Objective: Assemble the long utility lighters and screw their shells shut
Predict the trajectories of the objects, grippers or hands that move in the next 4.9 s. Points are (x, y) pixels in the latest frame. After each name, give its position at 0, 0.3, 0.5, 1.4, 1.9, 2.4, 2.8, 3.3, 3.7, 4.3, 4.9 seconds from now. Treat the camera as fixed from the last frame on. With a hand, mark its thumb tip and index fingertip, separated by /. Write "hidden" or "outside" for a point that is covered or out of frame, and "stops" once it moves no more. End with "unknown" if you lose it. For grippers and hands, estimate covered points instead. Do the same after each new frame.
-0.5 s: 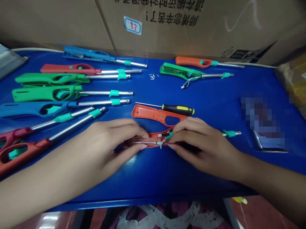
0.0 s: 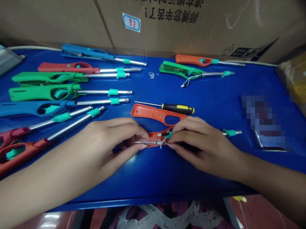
clear lighter fuel tank: (148, 142) (148, 142) (148, 142) (149, 142) (150, 143) (150, 144) (150, 144) (151, 145) (152, 146) (152, 143) (154, 143)
left hand: (147, 144)/(153, 140) (148, 145)/(152, 142) (148, 144)/(152, 141) (149, 145)/(157, 141) (149, 146)/(157, 142) (148, 148)/(161, 144) (147, 148)/(158, 144) (149, 148)/(160, 145) (149, 150)/(159, 147) (148, 149)/(159, 142) (150, 149)/(161, 143)

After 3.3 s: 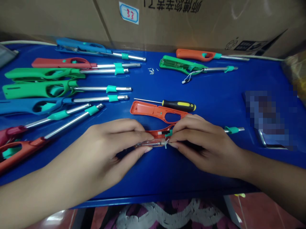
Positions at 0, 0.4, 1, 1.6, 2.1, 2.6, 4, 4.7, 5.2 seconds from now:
clear lighter fuel tank: (151, 144) (152, 144) (152, 141) (154, 142) (151, 138) (149, 142) (146, 139) (150, 134) (150, 133)
left hand: (149, 147)/(160, 144) (149, 149)/(160, 145) (147, 147)/(160, 140) (149, 148)/(162, 141) (148, 143)/(158, 139) (147, 144)/(153, 141) (148, 140)/(149, 137) (148, 146)/(165, 139) (145, 144)/(162, 138)
right hand: (173, 142)/(170, 146) (173, 142)/(171, 146) (175, 140)/(171, 142) (175, 138)/(170, 141) (176, 136)/(171, 138) (178, 135)/(170, 134) (172, 153)/(162, 140) (179, 142)/(176, 139) (180, 136)/(172, 138)

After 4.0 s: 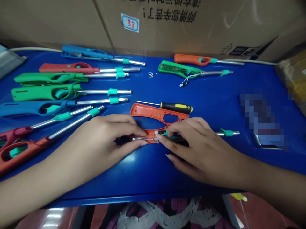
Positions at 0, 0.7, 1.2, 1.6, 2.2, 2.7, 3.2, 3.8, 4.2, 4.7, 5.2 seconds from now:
orange utility lighter body: (163, 135) (169, 135) (168, 133) (167, 130) (163, 128) (163, 128) (164, 128) (165, 128) (167, 128) (171, 129) (168, 131)
orange lighter shell half: (157, 114) (157, 114) (157, 114) (157, 114) (157, 114) (157, 114) (157, 114) (157, 114) (157, 113) (160, 113) (158, 126)
clear lighter fuel tank: (145, 139) (149, 134) (149, 134) (147, 131) (144, 128) (144, 130) (144, 130) (145, 130) (148, 129) (151, 131) hidden
left hand: (147, 140)/(148, 138) (147, 146)/(163, 139) (144, 144)/(161, 138) (140, 142)/(158, 135) (137, 139)/(155, 133) (138, 140)/(157, 133) (138, 140)/(158, 132) (139, 141)/(157, 133) (139, 141)/(160, 132) (142, 130)/(155, 124) (146, 136)/(148, 123)
right hand: (170, 153)/(160, 140) (176, 142)/(174, 139) (177, 137)/(170, 138) (178, 136)/(172, 137) (175, 140)/(165, 137) (174, 142)/(165, 138) (178, 137)/(171, 138) (180, 134)/(177, 140) (182, 124)/(174, 123) (189, 115)/(186, 117) (179, 126)/(173, 118)

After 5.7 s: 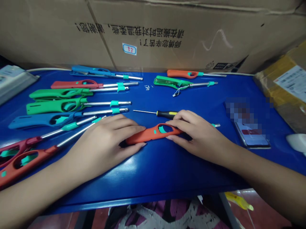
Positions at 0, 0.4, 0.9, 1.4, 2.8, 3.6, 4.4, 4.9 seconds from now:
orange utility lighter body: (163, 136) (163, 136) (164, 136) (164, 138) (166, 139) (161, 135) (159, 134) (157, 131)
left hand: (144, 142)/(144, 131) (144, 141)/(146, 131) (145, 142)/(147, 132) (147, 143)/(149, 132) (151, 145)/(150, 134) (143, 139)/(147, 129) (145, 140)/(148, 134) (147, 131)/(151, 123)
right hand: (170, 135)/(165, 126) (170, 136)/(167, 128) (172, 135)/(170, 129) (174, 137)/(173, 131) (176, 137)/(176, 133) (171, 135)/(171, 130) (163, 134)/(164, 124) (166, 136)/(161, 126)

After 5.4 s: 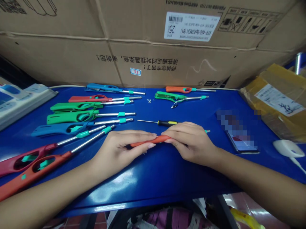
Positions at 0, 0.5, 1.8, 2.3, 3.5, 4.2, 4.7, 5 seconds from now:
orange utility lighter body: (163, 139) (159, 132) (166, 140) (165, 142) (162, 142) (163, 136) (165, 141) (166, 141)
orange lighter shell half: (157, 139) (150, 129) (159, 139) (158, 140) (157, 140) (157, 135) (159, 140) (159, 141)
left hand: (153, 145)/(158, 139) (144, 129)/(143, 126) (155, 141)/(156, 127) (151, 148)/(159, 136) (153, 147)/(160, 140) (149, 136)/(150, 134) (150, 140)/(152, 137) (148, 145)/(151, 136)
right hand: (167, 139)/(162, 138) (168, 133)/(169, 133) (168, 141)/(160, 135) (163, 145)/(164, 142) (162, 144)/(161, 141) (170, 133)/(166, 131) (173, 124)/(170, 121) (172, 126)/(171, 124)

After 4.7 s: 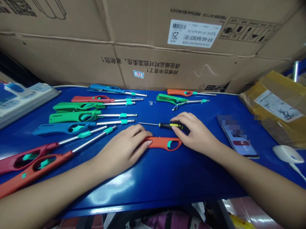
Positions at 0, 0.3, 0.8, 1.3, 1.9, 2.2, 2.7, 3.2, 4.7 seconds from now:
orange utility lighter body: (166, 143) (167, 143) (166, 141) (167, 140) (174, 146) stops
orange lighter shell half: (160, 142) (160, 143) (160, 141) (161, 140) (169, 146) stops
black and yellow screwdriver: (164, 125) (165, 126) (175, 117) (175, 114) (189, 107) (184, 106) (179, 114) (180, 115) (173, 122)
small silver screw: hidden hidden hidden hidden (156, 119) (149, 137) (148, 138) (150, 140) (149, 145)
left hand: (151, 142)/(153, 139) (149, 147)/(152, 138) (149, 146)/(151, 139) (149, 145)/(154, 137) (154, 155)/(161, 144) (156, 148)/(156, 136) (152, 143)/(155, 138) (152, 141)/(154, 143) (153, 147)/(155, 147)
right hand: (174, 127)/(171, 124) (173, 129)/(172, 126) (178, 120)/(175, 119) (176, 119)/(174, 117) (199, 97)/(196, 103) (188, 83)/(186, 98) (186, 96)/(182, 108) (187, 98)/(183, 110) (176, 105)/(174, 114)

